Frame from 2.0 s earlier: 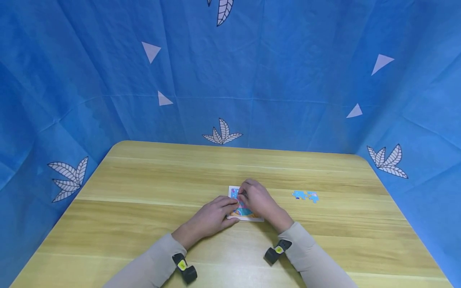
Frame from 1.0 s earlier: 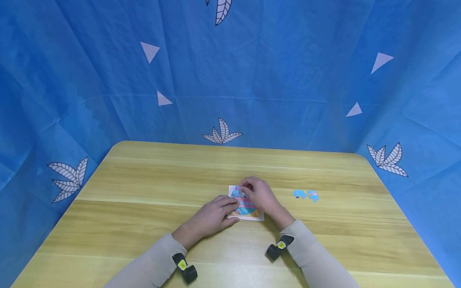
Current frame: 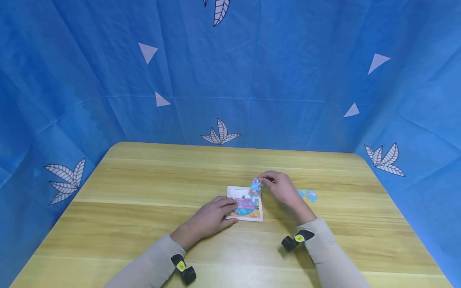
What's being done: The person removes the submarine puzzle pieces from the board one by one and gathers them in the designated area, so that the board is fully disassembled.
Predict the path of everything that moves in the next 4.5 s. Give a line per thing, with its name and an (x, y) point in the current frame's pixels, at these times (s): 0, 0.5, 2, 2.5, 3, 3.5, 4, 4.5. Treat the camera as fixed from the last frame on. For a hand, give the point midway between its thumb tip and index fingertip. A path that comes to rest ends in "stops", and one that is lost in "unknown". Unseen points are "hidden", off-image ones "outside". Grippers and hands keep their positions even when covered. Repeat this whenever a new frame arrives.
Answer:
blue puzzle piece with pink corner: (256, 186) (272, 184) (285, 193) stops
right hand: (260, 179) (275, 177) (285, 186) stops

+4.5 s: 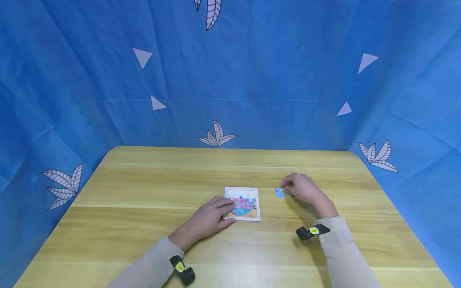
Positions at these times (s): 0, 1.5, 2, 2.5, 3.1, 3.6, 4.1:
pink and blue edge puzzle piece: (252, 203) (252, 202) (252, 202) (251, 203) (259, 200) (272, 199) (288, 202)
left hand: (237, 211) (247, 209) stops
right hand: (284, 186) (250, 199) (249, 199) (252, 199) (258, 194) (272, 195) (288, 195)

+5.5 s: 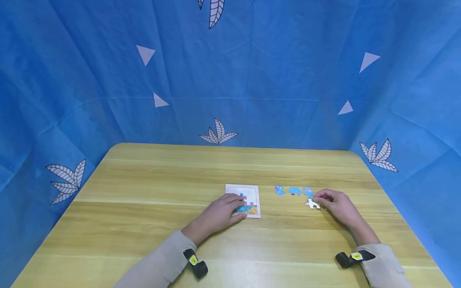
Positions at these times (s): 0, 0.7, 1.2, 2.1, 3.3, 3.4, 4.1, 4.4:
right hand: (313, 197) (312, 197) (311, 196) (278, 193) (243, 193) stops

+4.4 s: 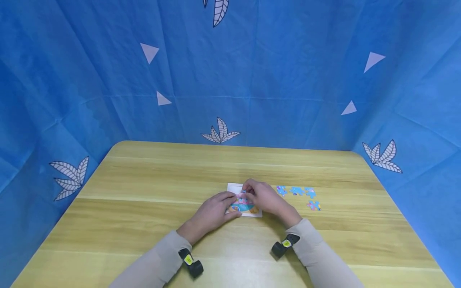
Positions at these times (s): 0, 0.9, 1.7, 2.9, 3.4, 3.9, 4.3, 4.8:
pink cross-shaped puzzle piece: (243, 198) (248, 198) (269, 199) (299, 198) (303, 202) stops
right hand: (244, 193) (249, 189) (267, 190) (296, 189) (299, 194) stops

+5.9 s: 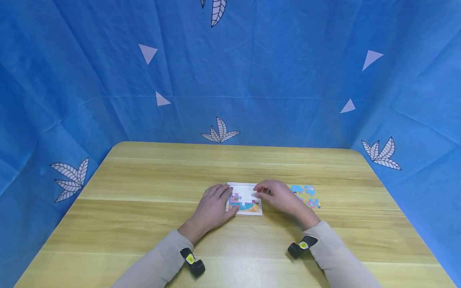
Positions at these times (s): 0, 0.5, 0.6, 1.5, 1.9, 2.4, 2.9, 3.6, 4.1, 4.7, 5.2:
light blue and pink puzzle piece: (235, 198) (235, 198) (235, 198) (234, 198) (234, 197) (234, 198) (236, 197) (247, 195) (257, 196) (277, 191) (285, 196)
right hand: (256, 192) (240, 192) (239, 193) (238, 195) (238, 194) (237, 195) (240, 192) (247, 189) (258, 191) (279, 187) (287, 191)

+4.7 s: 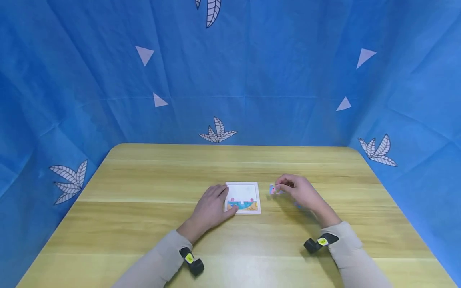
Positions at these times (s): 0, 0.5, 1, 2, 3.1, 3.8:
light blue and pink puzzle piece: (274, 190) (282, 194) (283, 199) (284, 201) hidden hidden
left hand: (234, 196) (234, 197) (234, 197) (234, 197) (243, 204) (246, 210)
right hand: (277, 185) (285, 189) (284, 195) (283, 194) (254, 199) (252, 202)

